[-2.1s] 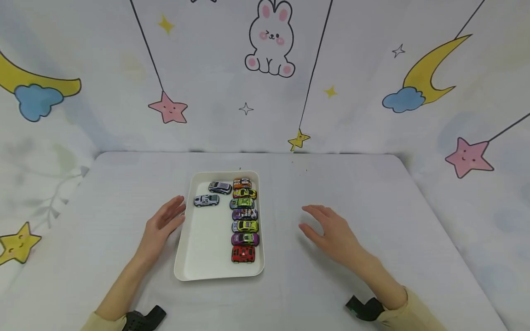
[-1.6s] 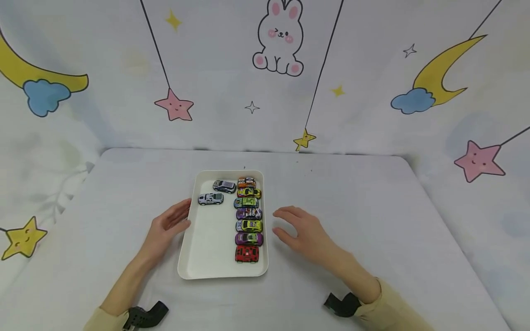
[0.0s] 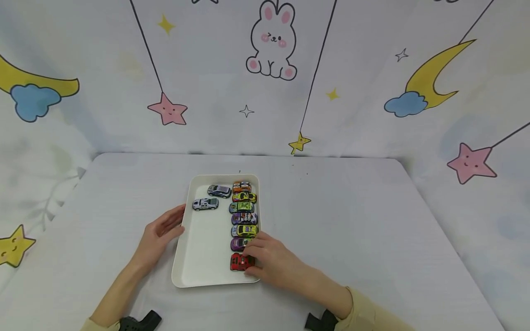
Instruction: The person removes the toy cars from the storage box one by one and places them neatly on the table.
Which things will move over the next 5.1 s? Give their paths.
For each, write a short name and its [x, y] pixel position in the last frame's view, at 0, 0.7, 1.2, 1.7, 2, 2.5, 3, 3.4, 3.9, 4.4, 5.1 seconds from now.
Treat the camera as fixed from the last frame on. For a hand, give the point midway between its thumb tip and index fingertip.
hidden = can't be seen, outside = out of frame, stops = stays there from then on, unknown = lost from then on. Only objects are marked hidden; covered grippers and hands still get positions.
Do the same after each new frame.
red toy car: [243, 262] [241, 263] [251, 242] [276, 212] [286, 204] [293, 201] [294, 198] stops
right hand: [245, 267] [244, 266] [254, 244] [280, 215] [290, 206] [297, 202] [298, 198] [299, 196] [300, 196] [300, 196] [304, 190]

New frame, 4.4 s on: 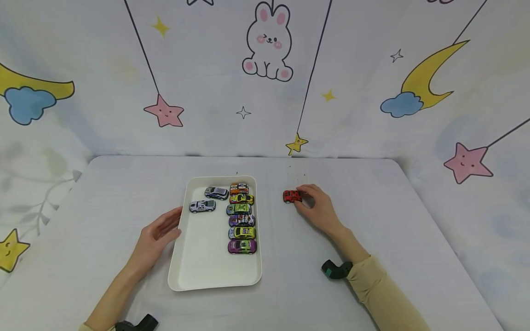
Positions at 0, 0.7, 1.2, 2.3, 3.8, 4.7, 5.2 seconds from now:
purple and green toy car: [242, 246] [242, 246] [242, 246] [242, 247] [239, 254] stops
right hand: [298, 197] [301, 190] [268, 212] [242, 251] [242, 257] stops

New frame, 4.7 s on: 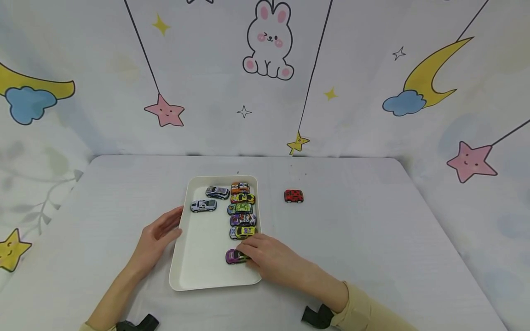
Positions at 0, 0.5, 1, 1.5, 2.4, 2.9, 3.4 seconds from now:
purple and green toy car: [239, 256] [238, 256] [236, 256] [241, 253] [262, 233] [280, 219] [289, 212]
right hand: [242, 259] [242, 258] [240, 260] [245, 257] [267, 236] [285, 223] [294, 213]

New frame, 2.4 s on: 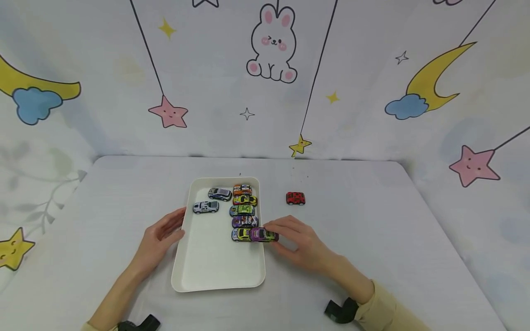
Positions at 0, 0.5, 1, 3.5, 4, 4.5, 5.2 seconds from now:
purple and green toy car: [264, 234] [282, 221] [291, 214] hidden [297, 208] stops
right hand: [269, 238] [287, 225] [296, 216] unknown

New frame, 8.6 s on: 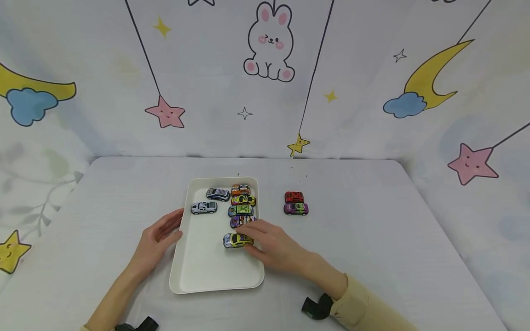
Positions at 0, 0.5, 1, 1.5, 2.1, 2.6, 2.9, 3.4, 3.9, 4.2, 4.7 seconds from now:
yellow and white toy car: [238, 240] [257, 233] [277, 227] [289, 223] [296, 221] [298, 219] stops
right hand: [241, 242] [262, 235] [282, 230] [294, 225] [300, 223] [304, 221] [305, 220] [305, 220] [305, 220] [305, 220] [305, 215]

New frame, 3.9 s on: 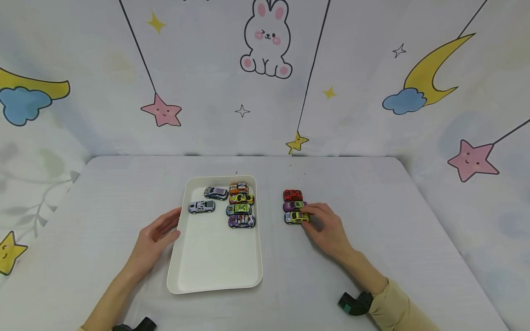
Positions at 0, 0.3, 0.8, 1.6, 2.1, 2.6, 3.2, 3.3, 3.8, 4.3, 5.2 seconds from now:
purple and white toy car: [242, 221] [242, 221] [242, 221] [242, 221] [242, 221] [237, 225] [234, 228] [234, 228] [234, 229] [233, 229] [256, 216]
right hand: [304, 219] [304, 219] [303, 214] [256, 219] [241, 222] [238, 227] [238, 229] [238, 229] [237, 230] [237, 231] [263, 218]

